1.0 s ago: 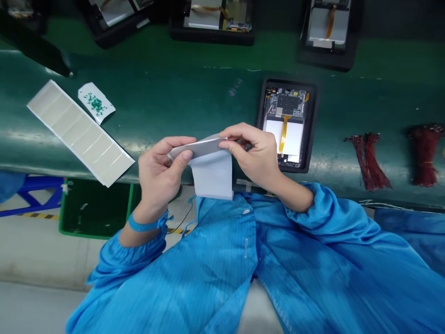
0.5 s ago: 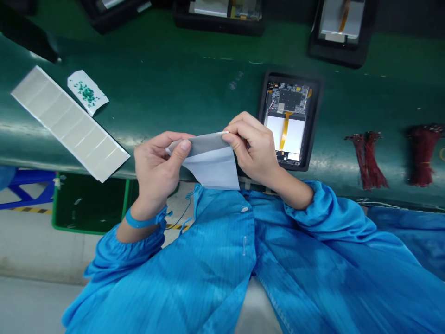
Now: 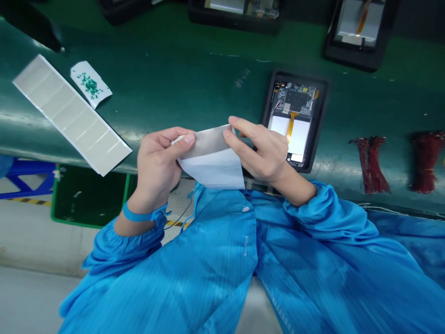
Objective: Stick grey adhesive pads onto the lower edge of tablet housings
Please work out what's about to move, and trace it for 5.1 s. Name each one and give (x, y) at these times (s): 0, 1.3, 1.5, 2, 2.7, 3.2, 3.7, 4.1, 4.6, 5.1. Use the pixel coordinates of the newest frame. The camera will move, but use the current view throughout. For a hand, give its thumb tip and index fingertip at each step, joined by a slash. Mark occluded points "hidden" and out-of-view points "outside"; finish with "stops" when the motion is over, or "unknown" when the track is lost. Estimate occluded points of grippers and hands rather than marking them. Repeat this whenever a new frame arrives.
white backing sheet with grey pads: (212, 160) (186, 132) (181, 127) stops
grey adhesive pad: hidden (290, 155) (278, 154) (277, 153) (276, 153) (275, 152) (287, 151) stops
left hand: (202, 136)/(197, 137) (203, 120)/(182, 82) (257, 164)/(263, 143) (267, 168)/(278, 154) (265, 168)/(277, 153) (264, 166)/(273, 151) (287, 166)/(296, 158) (325, 153)/(317, 160) (280, 151)/(282, 145) (270, 164)/(282, 160)
right hand: (232, 141)/(218, 132) (298, 149)/(299, 153) (285, 151)/(284, 156) (284, 152)/(282, 155) (284, 151)/(283, 155) (286, 153)/(283, 152) (352, 136)/(343, 139) (325, 153)/(317, 151) (296, 158)/(290, 163) (291, 158)/(286, 163)

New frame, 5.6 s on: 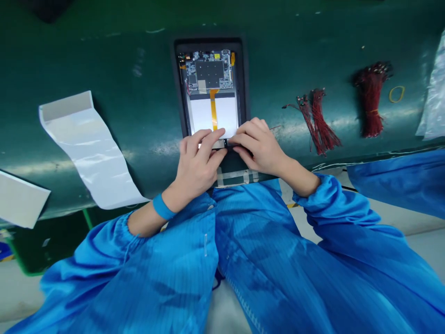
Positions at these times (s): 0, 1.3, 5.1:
open tablet in black tray: (211, 96) (209, 105) hidden
left hand: (214, 153)/(224, 151) (179, 61)/(182, 65) outside
right hand: (235, 148)/(229, 145) (237, 150)/(232, 152) outside

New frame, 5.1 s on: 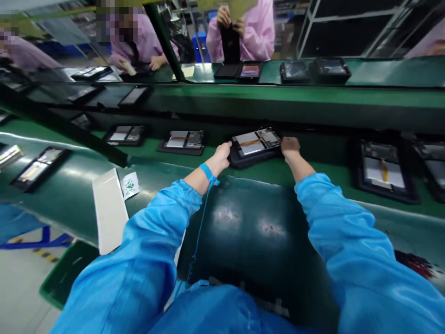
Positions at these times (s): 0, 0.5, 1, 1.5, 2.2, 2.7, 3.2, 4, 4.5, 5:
white backing sheet with grey pads: (191, 207) (191, 207) (182, 223) (189, 236) (200, 275) (212, 268) (213, 271) (190, 219) stops
open tablet in black tray: (256, 144) (243, 207) (257, 217) stops
grey adhesive pad: hidden hidden hidden hidden hidden hidden (220, 249) (230, 254) (250, 255) (248, 250)
grey adhesive pad: hidden hidden hidden hidden hidden hidden hidden hidden (224, 220) (241, 231)
left hand: (233, 137)/(235, 142) (226, 258)/(229, 252) (180, 214)/(170, 201) (189, 222)/(185, 208) (192, 274)/(193, 243) (201, 252)/(205, 244) (194, 252)/(207, 242) (209, 237)/(205, 220) (222, 244)/(220, 226) (234, 260)/(237, 239)
right hand: (274, 136)/(278, 136) (252, 171)/(254, 173) (203, 218)/(200, 215) (193, 236)/(200, 218) (199, 269)/(203, 264) (212, 263)/(201, 243) (209, 258)/(205, 252) (236, 251)/(239, 248) (254, 248)/(260, 253) (253, 247)/(254, 252)

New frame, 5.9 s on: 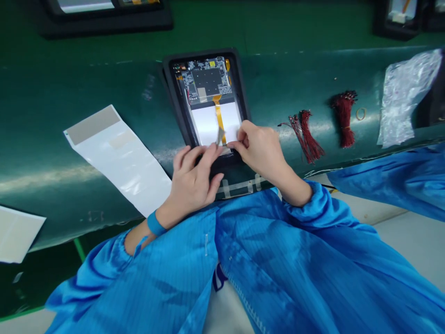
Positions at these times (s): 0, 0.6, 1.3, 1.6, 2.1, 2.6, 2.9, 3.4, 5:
open tablet in black tray: (210, 105) (210, 105) (210, 105) (210, 105) (210, 105) (210, 105) (210, 105) (218, 112) hidden
grey adhesive pad: (220, 135) (225, 123) (231, 106) (186, 114) (228, 118) (253, 140) (230, 96) (185, 3) (75, 84)
left hand: (220, 176)/(219, 146) (222, 185)/(234, 169) (255, 150)/(229, 116) (224, 158)/(193, 121) (231, 163)/(228, 131) (230, 166)/(248, 145) (214, 134)/(219, 97) (187, 65)/(167, 18) (150, 140)/(89, 99)
right hand: (233, 144)/(239, 142) (286, 122)/(283, 125) (252, 153)/(249, 156) (240, 152)/(239, 156) (241, 149)/(239, 155) (241, 149)/(238, 153) (241, 149)/(238, 152) (255, 144)/(251, 145) outside/(309, 25)

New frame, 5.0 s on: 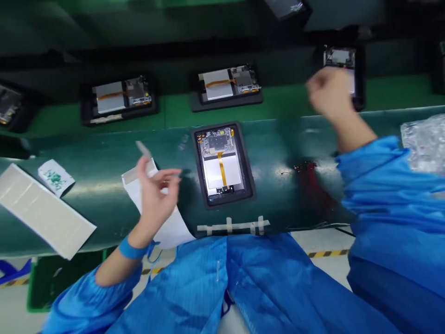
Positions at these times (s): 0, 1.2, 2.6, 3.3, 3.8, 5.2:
grey adhesive pad: (143, 149) (230, 204) (235, 202) stops
left hand: (176, 181)/(148, 157) (213, 212)/(218, 199) (242, 202)/(244, 196) (232, 203)/(231, 199) (233, 216)/(239, 208) (235, 213)/(241, 205)
right hand: (284, 88)/(297, 111) (233, 203)/(234, 209) (280, 175)/(278, 177) (250, 206)/(249, 209) (250, 205)/(249, 208) (250, 203)/(247, 205)

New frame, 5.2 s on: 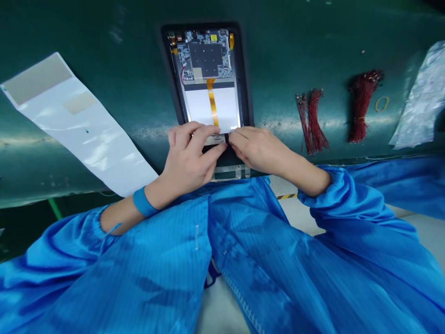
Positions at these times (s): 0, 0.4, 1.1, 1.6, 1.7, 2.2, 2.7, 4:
open tablet in black tray: (208, 88) (208, 88) (208, 88) (213, 94) (213, 91) (211, 97) (211, 95) outside
left hand: (215, 154)/(223, 146) (220, 157)/(229, 147) (110, 68)/(109, 61) (172, 38)/(171, 48) (173, 40)/(170, 44) (139, 21)/(148, 42) (103, 160)/(127, 143) outside
right hand: (235, 143)/(230, 147) (236, 145)/(231, 144) (235, 26)/(239, 31) (262, 73)/(254, 76) (266, 74)/(260, 71) (266, 97)/(262, 100) (250, 112)/(247, 104) outside

